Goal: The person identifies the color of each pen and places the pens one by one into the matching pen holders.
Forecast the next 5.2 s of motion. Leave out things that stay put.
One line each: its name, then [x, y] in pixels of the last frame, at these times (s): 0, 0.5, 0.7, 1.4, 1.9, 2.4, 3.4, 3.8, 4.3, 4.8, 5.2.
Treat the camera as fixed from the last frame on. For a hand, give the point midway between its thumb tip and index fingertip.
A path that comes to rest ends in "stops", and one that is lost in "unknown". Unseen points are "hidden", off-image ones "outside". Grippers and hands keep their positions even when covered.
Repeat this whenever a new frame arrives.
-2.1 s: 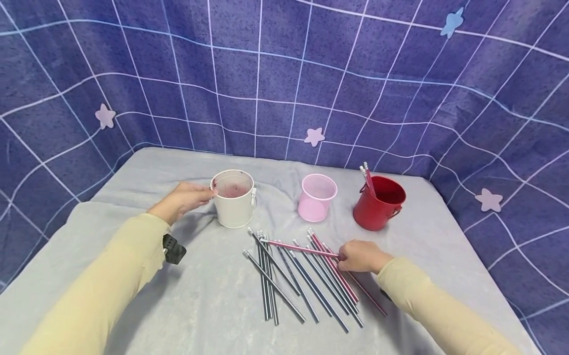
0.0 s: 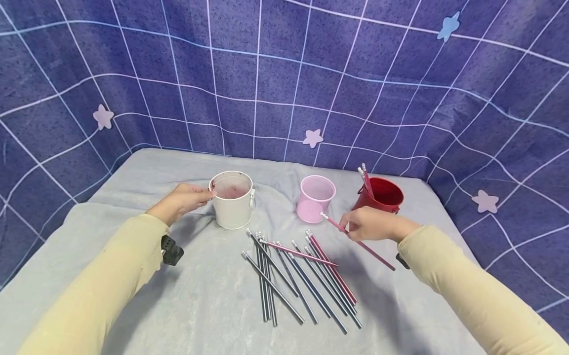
red pencil: [357, 241] [355, 221] [359, 211] [374, 183] [381, 173] [387, 178] [374, 192] [372, 191] hidden hidden hidden
right hand: [341, 235] [343, 215] [346, 206] [365, 179] [374, 171] [382, 176] [369, 191] [368, 193] [373, 187] [376, 186] [372, 206]

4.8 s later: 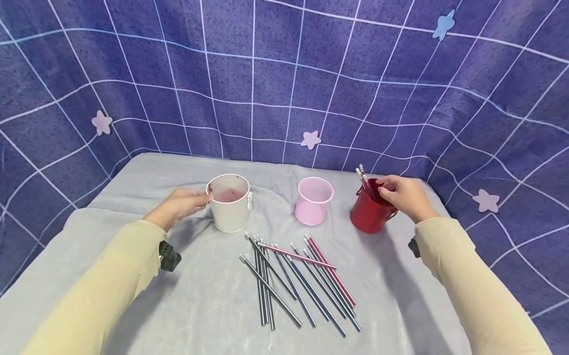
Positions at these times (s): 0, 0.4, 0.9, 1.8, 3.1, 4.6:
red pencil: [297, 256] [297, 256] [297, 256] [297, 256] [296, 257] [307, 217]
right hand: [373, 187] [369, 207] [352, 231] [325, 260] [303, 266] [316, 226]

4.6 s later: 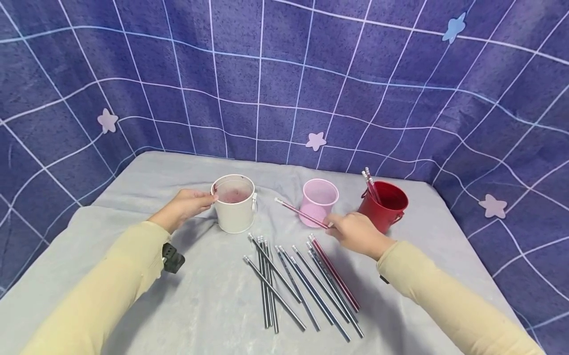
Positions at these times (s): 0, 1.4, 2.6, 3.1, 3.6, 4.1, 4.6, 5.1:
red pencil: [313, 219] [397, 157] [393, 177] [381, 187] [377, 192] hidden hidden hidden
right hand: [322, 228] [386, 176] [384, 190] [377, 199] [376, 204] [376, 204] [379, 203] [372, 208]

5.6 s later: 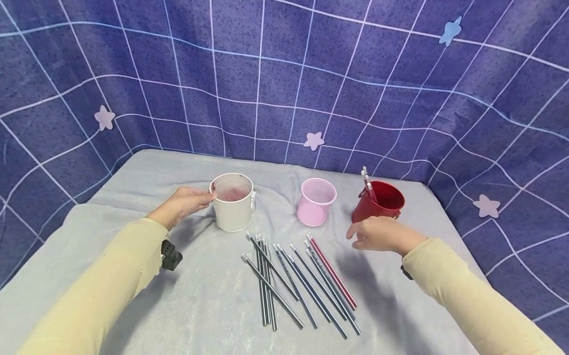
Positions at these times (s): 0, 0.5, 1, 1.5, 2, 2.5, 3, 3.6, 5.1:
red pencil: [333, 269] [333, 269] [333, 269] [331, 269] [330, 268] [330, 268] [331, 267] [332, 260] [340, 223]
right hand: [345, 243] [334, 265] [329, 272] [329, 268] [325, 269] [325, 268] [326, 266] [327, 260] [338, 227]

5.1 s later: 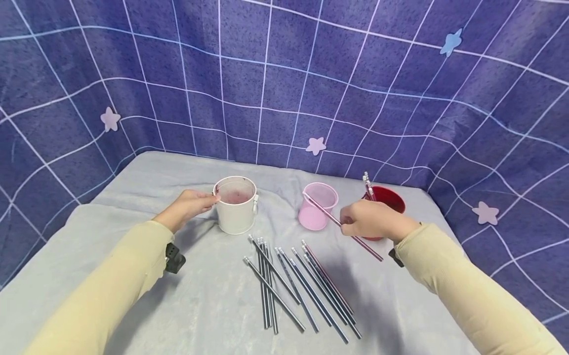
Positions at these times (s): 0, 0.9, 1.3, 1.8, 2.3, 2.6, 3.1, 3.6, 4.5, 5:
red pencil: [343, 227] [356, 214] [367, 204] [380, 186] [396, 191] [397, 193] [386, 198] [376, 200] hidden hidden
right hand: [341, 230] [355, 218] [372, 212] [381, 196] [390, 195] [389, 199] [380, 205] [376, 204] [375, 210] [360, 225]

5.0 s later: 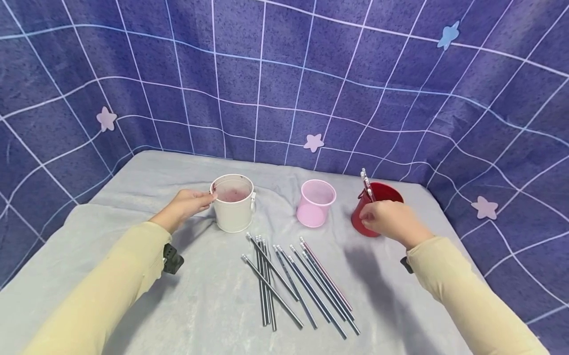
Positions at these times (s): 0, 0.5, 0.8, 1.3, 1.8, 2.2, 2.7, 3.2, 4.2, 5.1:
red pencil: [326, 274] [326, 274] [326, 274] [326, 274] [326, 274] [327, 273] [326, 271] [331, 261] [337, 252] [344, 239]
right hand: [358, 221] [337, 233] [327, 241] [319, 257] [318, 266] [319, 267] [318, 267] [320, 263] [327, 250] [333, 238]

